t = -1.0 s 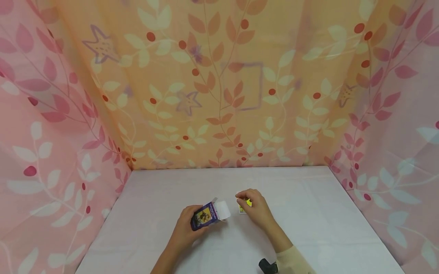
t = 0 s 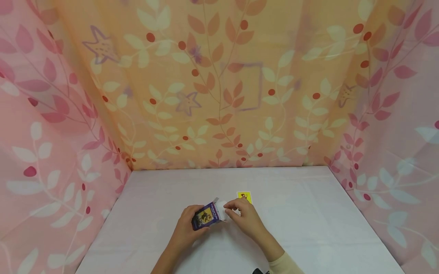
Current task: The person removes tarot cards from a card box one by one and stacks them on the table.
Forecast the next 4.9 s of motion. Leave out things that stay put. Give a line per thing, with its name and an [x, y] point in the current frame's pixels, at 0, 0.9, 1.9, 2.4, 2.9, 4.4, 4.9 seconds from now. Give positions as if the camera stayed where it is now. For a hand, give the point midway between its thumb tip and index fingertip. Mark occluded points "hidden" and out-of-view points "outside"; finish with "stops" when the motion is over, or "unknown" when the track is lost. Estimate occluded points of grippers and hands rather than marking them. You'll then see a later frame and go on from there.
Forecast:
right hand: [224, 210] [226, 210] [227, 211] [228, 211] [230, 207] [239, 193] [241, 189]

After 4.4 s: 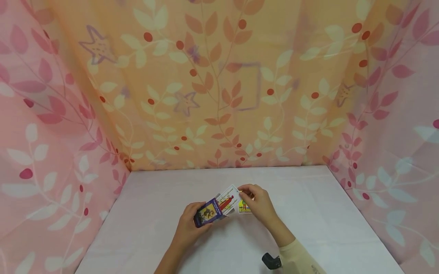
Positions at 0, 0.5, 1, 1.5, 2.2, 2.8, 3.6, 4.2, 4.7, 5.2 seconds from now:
white card with red-robed figure: [227, 201] [229, 199] [234, 194] [239, 191] [244, 193] [245, 198] [244, 201] stops
right hand: [238, 194] [240, 189] [243, 183] [245, 179] [246, 180] [245, 185] [244, 188] stops

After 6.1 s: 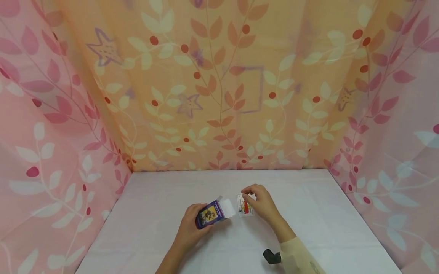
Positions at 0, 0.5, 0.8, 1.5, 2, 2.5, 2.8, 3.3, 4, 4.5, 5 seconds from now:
right hand: [242, 196] [240, 203] [237, 208] [231, 213] [228, 216] [227, 217] [227, 217] [228, 218] [228, 217] [230, 216] [232, 214]

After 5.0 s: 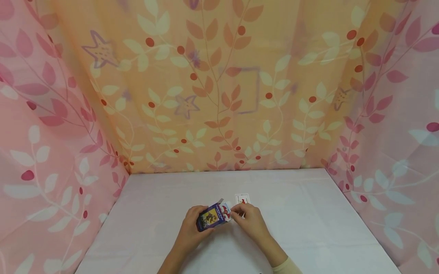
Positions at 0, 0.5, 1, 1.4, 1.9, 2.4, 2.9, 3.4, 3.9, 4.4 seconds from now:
white card with blue figure and red top: [225, 212] [227, 211] [229, 209] [230, 208] [233, 206] [237, 204] [241, 202] [247, 201] stops
right hand: [230, 214] [232, 211] [237, 207] [240, 204] [244, 201] [249, 198] [254, 195] [258, 193] [261, 188] [254, 187]

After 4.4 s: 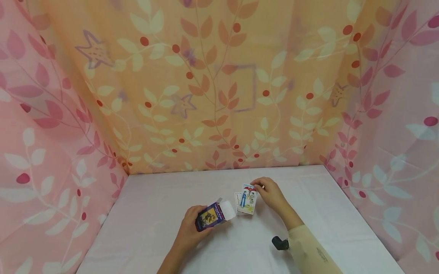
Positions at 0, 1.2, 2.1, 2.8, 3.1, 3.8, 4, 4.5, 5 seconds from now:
right hand: [252, 186] [244, 189] [242, 191] [242, 191] [242, 190] [247, 188] [247, 189] [245, 192] [243, 197]

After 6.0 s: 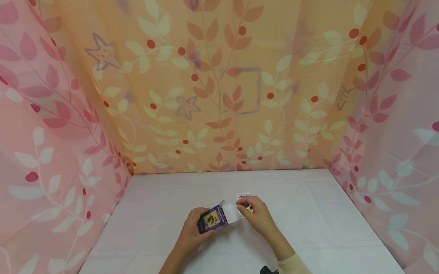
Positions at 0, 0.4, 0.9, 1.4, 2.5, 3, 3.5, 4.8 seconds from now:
right hand: [237, 207] [231, 212] [228, 215] [226, 217] [227, 218] [229, 217] [230, 214] [238, 207]

